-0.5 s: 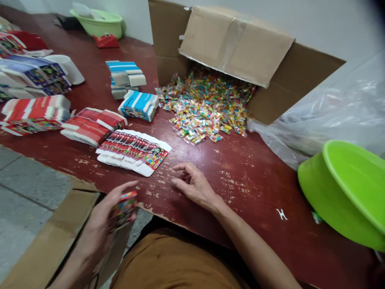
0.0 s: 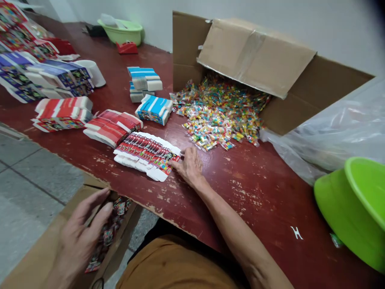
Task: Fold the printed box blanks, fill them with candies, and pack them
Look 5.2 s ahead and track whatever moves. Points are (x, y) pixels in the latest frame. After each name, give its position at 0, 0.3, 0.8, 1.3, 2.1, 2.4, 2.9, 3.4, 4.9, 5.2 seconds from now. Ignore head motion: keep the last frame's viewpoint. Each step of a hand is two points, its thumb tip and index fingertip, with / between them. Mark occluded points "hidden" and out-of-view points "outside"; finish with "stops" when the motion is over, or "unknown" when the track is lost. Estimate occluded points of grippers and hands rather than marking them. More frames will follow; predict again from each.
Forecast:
red printed candy box: (168, 163) (169, 162) (185, 187) (197, 204) (197, 210) (201, 211) (203, 192) (200, 201) (196, 194) (180, 183)
left hand: (122, 197)/(118, 185) (159, 171)/(157, 158) (178, 182)/(176, 167) (207, 223)/(208, 207) (205, 197)/(207, 221) (213, 221)/(206, 224) (207, 193)/(196, 178) (200, 189)/(198, 183) (202, 180)/(198, 175) (192, 182)/(184, 173)
right hand: (171, 161)/(180, 155) (170, 161)/(180, 150) (192, 164)/(194, 162) (205, 180)/(200, 175) (205, 206)/(205, 197) (202, 213)/(201, 193) (208, 182)/(204, 185) (206, 183)/(204, 186) (210, 169)/(207, 168) (226, 149)/(226, 145)

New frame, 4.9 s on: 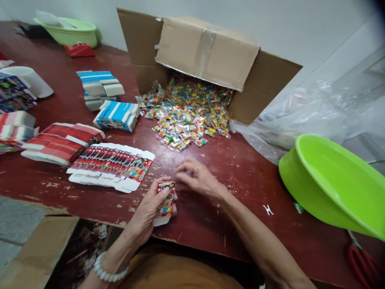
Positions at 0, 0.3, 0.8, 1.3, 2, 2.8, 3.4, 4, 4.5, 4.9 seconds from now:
red printed candy box: (165, 200) (147, 193) (150, 183) (169, 212) (165, 213) (161, 212) (151, 216) hidden hidden hidden
red printed candy box: (138, 169) (138, 169) (138, 169) (138, 169) (138, 169) (138, 169) (138, 169) (138, 172) (151, 212) (155, 213)
small wrapped candy packet: hidden (200, 144) (174, 188) hidden hidden hidden hidden hidden hidden hidden
left hand: (170, 184)/(170, 179) (159, 189)/(153, 181) (155, 183)/(150, 177) (179, 209)/(178, 197) (166, 186)/(179, 190) (162, 184)/(178, 196) (154, 188)/(165, 196) (70, 229)/(63, 212) (162, 219)/(174, 220) (159, 220)/(176, 214)
right hand: (180, 170)/(177, 170) (199, 147)/(198, 142) (179, 186)/(183, 185) (178, 189)/(176, 196) (173, 198)/(167, 198) (169, 193)/(169, 194) (159, 197)/(159, 199) (142, 164)/(152, 158) (154, 185)/(158, 182) (160, 191)/(162, 174)

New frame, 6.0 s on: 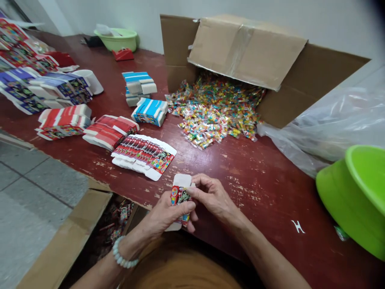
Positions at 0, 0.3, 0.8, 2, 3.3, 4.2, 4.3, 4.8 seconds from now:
red printed candy box: (180, 201) (185, 193) (185, 200) (184, 201) (177, 182) (188, 203) (188, 205) (184, 200)
left hand: (197, 203)/(193, 208) (192, 196)/(179, 174) (188, 191)/(182, 182) (180, 178)/(194, 198) (176, 180)/(166, 176) (190, 186)/(196, 190) (193, 186)/(197, 188) (185, 177)/(195, 182)
right hand: (188, 189)/(191, 187) (192, 181)/(195, 173) (189, 181)/(191, 183) (189, 185)/(185, 186) (219, 155)/(215, 154) (194, 187)/(193, 174) (190, 189)/(190, 180) (195, 187)/(190, 182)

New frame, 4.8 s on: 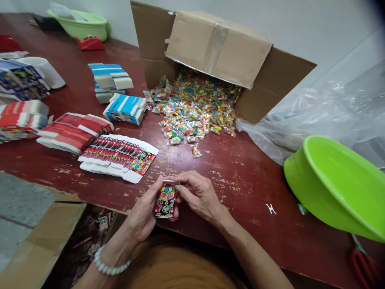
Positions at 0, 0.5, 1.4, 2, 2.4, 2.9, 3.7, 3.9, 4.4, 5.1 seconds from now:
red printed candy box: (165, 201) (165, 202) (166, 203) (166, 205) (167, 203) (164, 201) (162, 203) (163, 200) (136, 220) hidden
left hand: (166, 177)/(178, 181) (169, 181)/(175, 183) (171, 183)/(176, 194) (172, 184)/(176, 193) (172, 182)/(176, 188) (167, 178)/(175, 179) (162, 176)/(174, 175) (160, 175)/(174, 175) (133, 195)/(143, 188) (141, 174)/(131, 157)
right hand: (177, 186)/(172, 181) (173, 189)/(174, 185) (177, 179)/(177, 187) (173, 183)/(169, 181) (166, 180)/(169, 184) (165, 185)/(165, 190) (165, 190)/(163, 192) (159, 206)/(160, 183) (139, 238)/(136, 185) (140, 165)/(155, 151)

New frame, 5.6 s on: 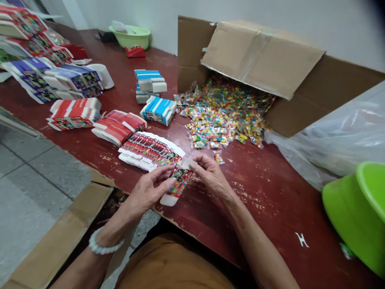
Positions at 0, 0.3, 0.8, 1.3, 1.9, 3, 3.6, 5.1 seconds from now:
red printed candy box: (178, 181) (184, 201) (187, 198) (187, 206) (192, 189) (192, 201) (189, 200) (199, 204)
left hand: (178, 181)/(178, 170) (192, 207)/(200, 204) (192, 199)/(201, 209) (198, 211)/(196, 222) (200, 193)/(192, 184) (195, 186)/(192, 184) (193, 184)/(198, 183) (206, 210)/(205, 195)
right hand: (189, 164)/(190, 165) (192, 174)/(189, 174) (191, 182)/(193, 171) (198, 202)/(199, 196) (199, 181)/(201, 189) (200, 184)/(200, 186) (198, 184)/(198, 186) (204, 179)/(205, 178)

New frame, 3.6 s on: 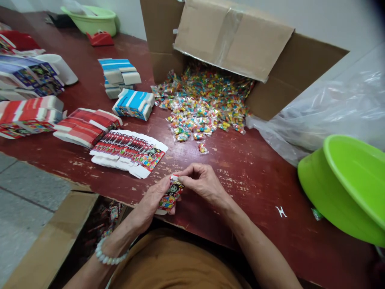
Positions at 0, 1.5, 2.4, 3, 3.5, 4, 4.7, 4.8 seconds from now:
red printed candy box: (170, 195) (181, 197) (173, 197) (174, 197) (144, 202) hidden hidden hidden
red printed candy box: (152, 158) (152, 158) (152, 158) (152, 158) (152, 158) (151, 160) (170, 198) (169, 199)
left hand: (172, 178)/(181, 176) (188, 202)/(188, 188) (172, 167)/(185, 173) (171, 168)/(190, 175) (146, 183)/(155, 177) unknown
right hand: (178, 178)/(179, 180) (185, 172)/(187, 170) (183, 183)/(178, 187) (182, 181)/(178, 186) (162, 183)/(162, 174) (154, 157)/(165, 147) (175, 171)/(173, 170) (176, 171)/(172, 169)

